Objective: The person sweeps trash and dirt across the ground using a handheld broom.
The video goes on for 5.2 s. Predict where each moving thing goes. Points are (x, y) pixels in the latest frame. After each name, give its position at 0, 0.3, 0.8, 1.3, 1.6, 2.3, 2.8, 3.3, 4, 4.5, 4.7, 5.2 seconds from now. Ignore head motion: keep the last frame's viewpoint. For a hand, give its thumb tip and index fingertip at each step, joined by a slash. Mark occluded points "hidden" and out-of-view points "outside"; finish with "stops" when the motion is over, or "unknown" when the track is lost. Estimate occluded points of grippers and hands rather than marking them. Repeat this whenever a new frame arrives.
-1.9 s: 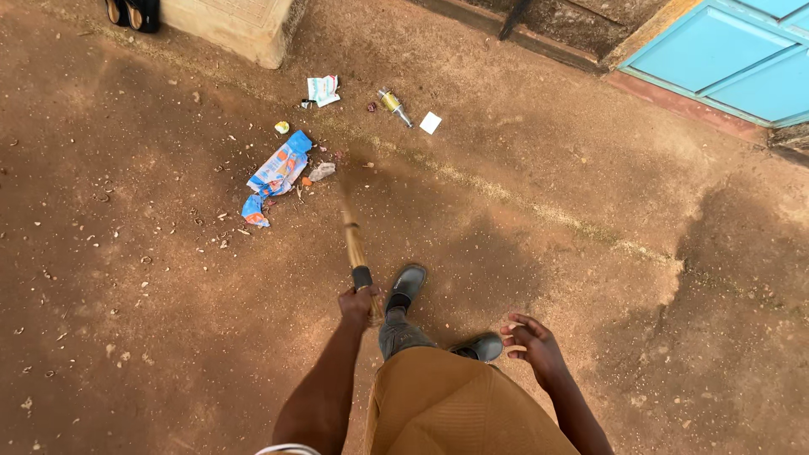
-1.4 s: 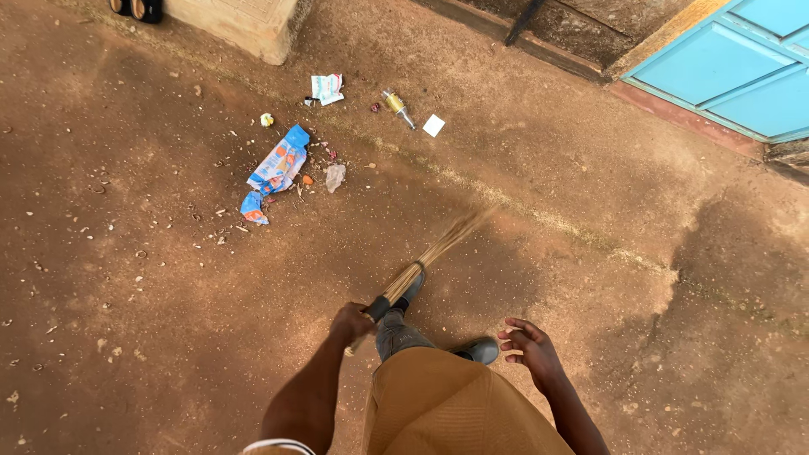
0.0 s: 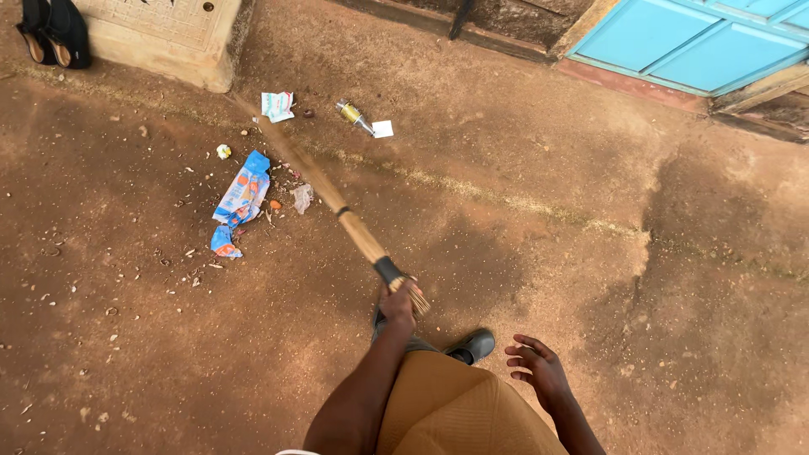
straw hand broom: (343, 211) (450, 227) (336, 196) (401, 231) (376, 211) (330, 200) (372, 223) (417, 207) (463, 224) (376, 185) (471, 196) (429, 182)
small bottle with yellow label: (354, 116) (354, 116) (327, 110) (317, 121) (296, 133) (239, 143) (331, 191) stops
white paper square: (382, 129) (382, 129) (382, 129) (382, 129) (286, 136) (337, 141) stops
crumpled white and teal wrapper: (277, 106) (288, 102) (264, 110) (314, 109) stops
small purple onion scrap: (307, 114) (308, 112) (242, 121) (249, 159) stops
left hand: (410, 282)/(397, 275) (425, 298)/(415, 286) (400, 260)/(392, 255) (405, 282)/(399, 286) (435, 282)/(425, 275) (380, 278)/(371, 272) (378, 279)/(373, 274) (388, 285)/(386, 272) (447, 291)/(444, 286) (432, 252)/(427, 250) (454, 268)/(451, 268) (489, 234)/(484, 240)
right hand: (520, 349)/(516, 338) (520, 348)/(514, 337) (533, 351)/(528, 339) (516, 350)/(513, 338) (538, 359)/(532, 349) (517, 401)/(507, 389) (472, 353)/(467, 343) (512, 345)/(506, 341) (555, 333)/(545, 327) (521, 270)/(513, 267) (522, 255)/(514, 251) (538, 244)/(527, 245)

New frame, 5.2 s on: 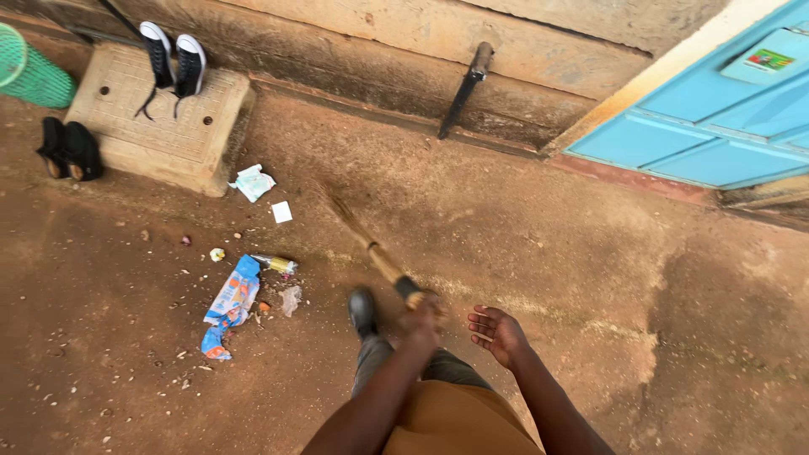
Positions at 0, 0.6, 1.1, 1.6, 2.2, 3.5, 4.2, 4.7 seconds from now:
straw hand broom: (373, 246) (511, 268) (447, 269) (461, 251) (499, 276) (399, 274) (403, 300) (423, 251)
left hand: (438, 297)/(435, 302) (429, 325)/(430, 324) (366, 322)/(372, 321) (360, 345)/(366, 346) (361, 336)/(369, 337) (369, 329)/(376, 330) (370, 330)/(376, 330) (357, 341)/(363, 340)
right hand: (485, 308)/(476, 308) (461, 284)/(458, 289) (507, 364)/(509, 318) (447, 310)/(459, 299) (493, 365)/(513, 339) (472, 363)/(464, 317) (477, 369)/(465, 327) (444, 322)/(445, 295)

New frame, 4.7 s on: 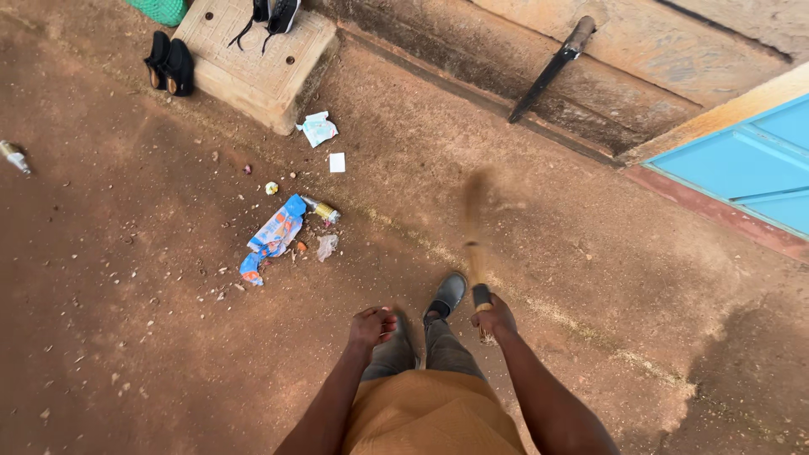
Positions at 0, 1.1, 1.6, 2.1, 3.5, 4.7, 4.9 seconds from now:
straw hand broom: (473, 246) (373, 256) (505, 313) (375, 250) (414, 276) (494, 238) (445, 217)
translucent plastic scrap: (326, 246) (326, 246) (326, 246) (238, 171) (271, 197) stops
left hand: (385, 311)/(391, 312) (361, 270)/(369, 273) (365, 271)/(372, 273) (374, 272)/(379, 274) (370, 284)/(377, 287) (351, 284)/(356, 286) (367, 286)/(374, 288)
right hand: (472, 322)/(481, 296) (424, 342)/(426, 309) (457, 320)/(460, 322) (419, 349)/(422, 302) (419, 349)/(438, 330) (476, 284)/(480, 281) (492, 301)/(496, 269)

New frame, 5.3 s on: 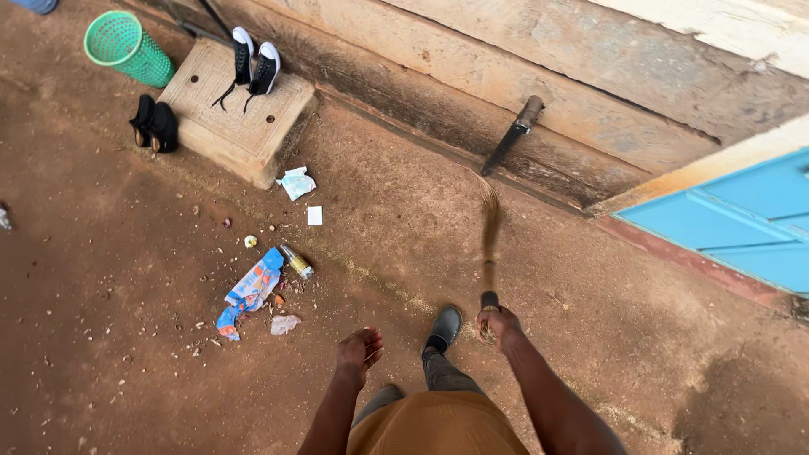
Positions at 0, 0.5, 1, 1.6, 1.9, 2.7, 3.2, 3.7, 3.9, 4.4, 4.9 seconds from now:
straw hand broom: (489, 262) (540, 246) (528, 248) (580, 264) (477, 238) (479, 253) (483, 248) (484, 278) (513, 265) (494, 282) (485, 291)
crumpled white and teal wrapper: (297, 183) (297, 183) (297, 183) (297, 183) (297, 183) (297, 183) (371, 313) (426, 330) stops
left hand: (366, 330)/(374, 331) (408, 323)/(414, 322) (440, 316)/(446, 316) (468, 320)/(478, 318) (404, 382)/(410, 376) (449, 371)/(453, 364) (453, 377)/(456, 370) (447, 388)/(450, 381) (450, 386)/(454, 380) (452, 386)/(456, 379) (462, 390)/(465, 384)
right hand: (476, 312)/(482, 308) (547, 329)/(558, 298) (577, 344)/(581, 303) (669, 377)/(665, 327) (509, 306)/(515, 284) (517, 304)/(512, 279) (573, 297)/(555, 267) (582, 318)/(551, 288) (576, 328)/(569, 296) (596, 338)/(572, 301) (590, 323)/(564, 293)

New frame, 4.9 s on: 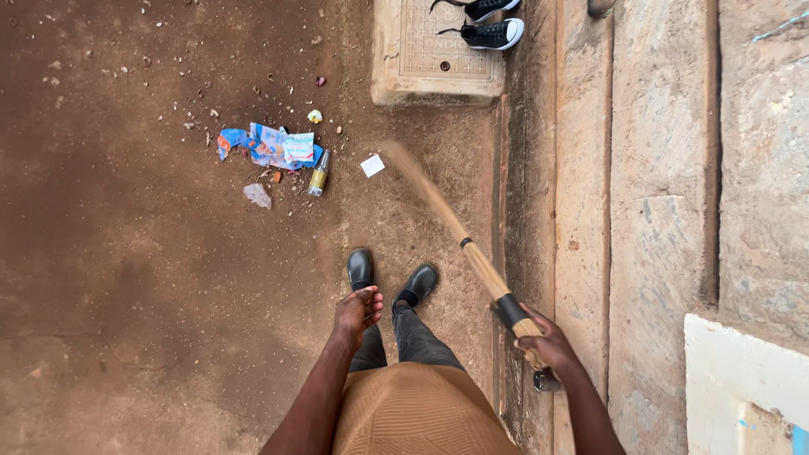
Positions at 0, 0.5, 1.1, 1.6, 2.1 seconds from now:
straw hand broom: (465, 241) (434, 243) (440, 276) (464, 277) (517, 277)
left hand: (367, 291)/(375, 289) (355, 304)/(362, 302) (335, 340)/(343, 336) (338, 342)/(346, 339) (402, 282)/(409, 283)
right hand: (518, 347)/(526, 307) (473, 314)/(478, 288) (449, 333)/(452, 308) (453, 344)/(460, 331) (501, 394)/(528, 363)

